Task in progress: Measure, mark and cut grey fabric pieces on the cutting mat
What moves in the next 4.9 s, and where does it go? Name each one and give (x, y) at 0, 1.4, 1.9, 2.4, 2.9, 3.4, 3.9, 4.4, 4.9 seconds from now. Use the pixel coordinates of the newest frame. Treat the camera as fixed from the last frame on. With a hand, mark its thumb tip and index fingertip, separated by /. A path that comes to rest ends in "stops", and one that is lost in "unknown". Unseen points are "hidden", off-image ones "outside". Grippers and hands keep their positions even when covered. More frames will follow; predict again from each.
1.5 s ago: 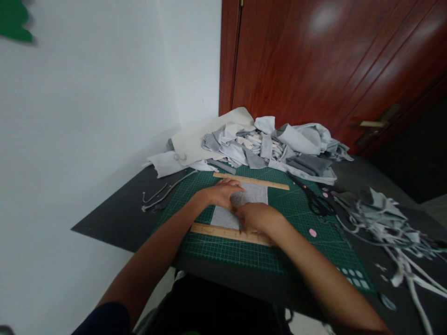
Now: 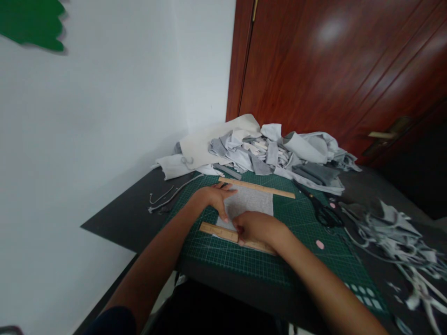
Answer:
left hand: (225, 226)/(237, 191) (226, 223)/(232, 193) (235, 210)/(228, 191) (235, 208)/(226, 196) (240, 185)/(232, 170) (249, 206)/(251, 191) stops
right hand: (243, 247)/(237, 236) (241, 252)/(237, 238) (241, 253)/(237, 239) (243, 259)/(237, 241) (243, 259)/(237, 240) (243, 259)/(238, 240) (248, 257)/(240, 240) (247, 258)/(240, 241) (238, 255)/(235, 242)

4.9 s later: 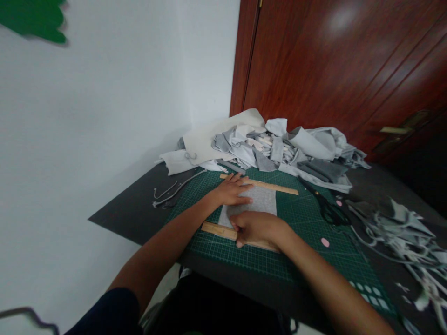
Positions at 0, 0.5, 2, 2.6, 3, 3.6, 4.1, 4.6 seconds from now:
right hand: (241, 250)/(237, 237) (239, 244)/(238, 235) (249, 239)/(245, 234) stops

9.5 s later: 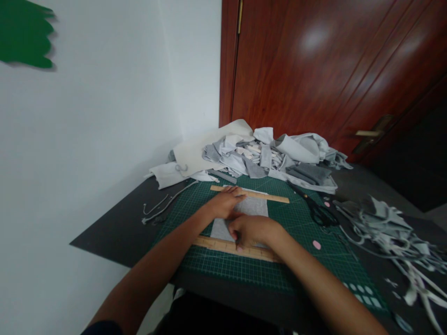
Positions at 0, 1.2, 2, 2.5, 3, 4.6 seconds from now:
left hand: (243, 217)/(247, 198) (239, 217)/(247, 197) (239, 218)/(247, 198) (243, 215)/(246, 195) (248, 214)/(247, 195) (254, 195)/(246, 196)
right hand: (243, 253)/(236, 243) (243, 252)/(236, 243) (243, 252)/(236, 243) (242, 250)/(236, 242) (244, 253)/(237, 242) (236, 236)/(228, 241)

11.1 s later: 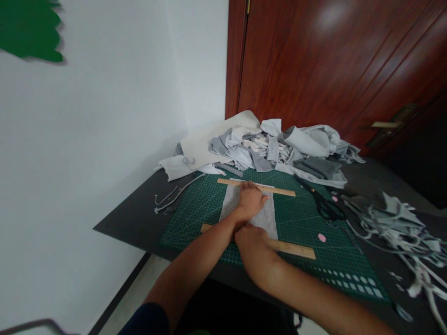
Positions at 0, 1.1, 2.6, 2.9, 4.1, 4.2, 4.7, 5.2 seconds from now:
pink tailor's chalk: (322, 237) (322, 237) (322, 237) (310, 224) (248, 153) (253, 155) (280, 140) (242, 165)
right hand: (243, 241)/(240, 237) (252, 235)/(244, 235) (293, 252)/(289, 236) (320, 246)/(312, 234) (244, 157)/(246, 158) (249, 157)/(252, 158) (277, 136)/(281, 140) (239, 163)/(242, 166)

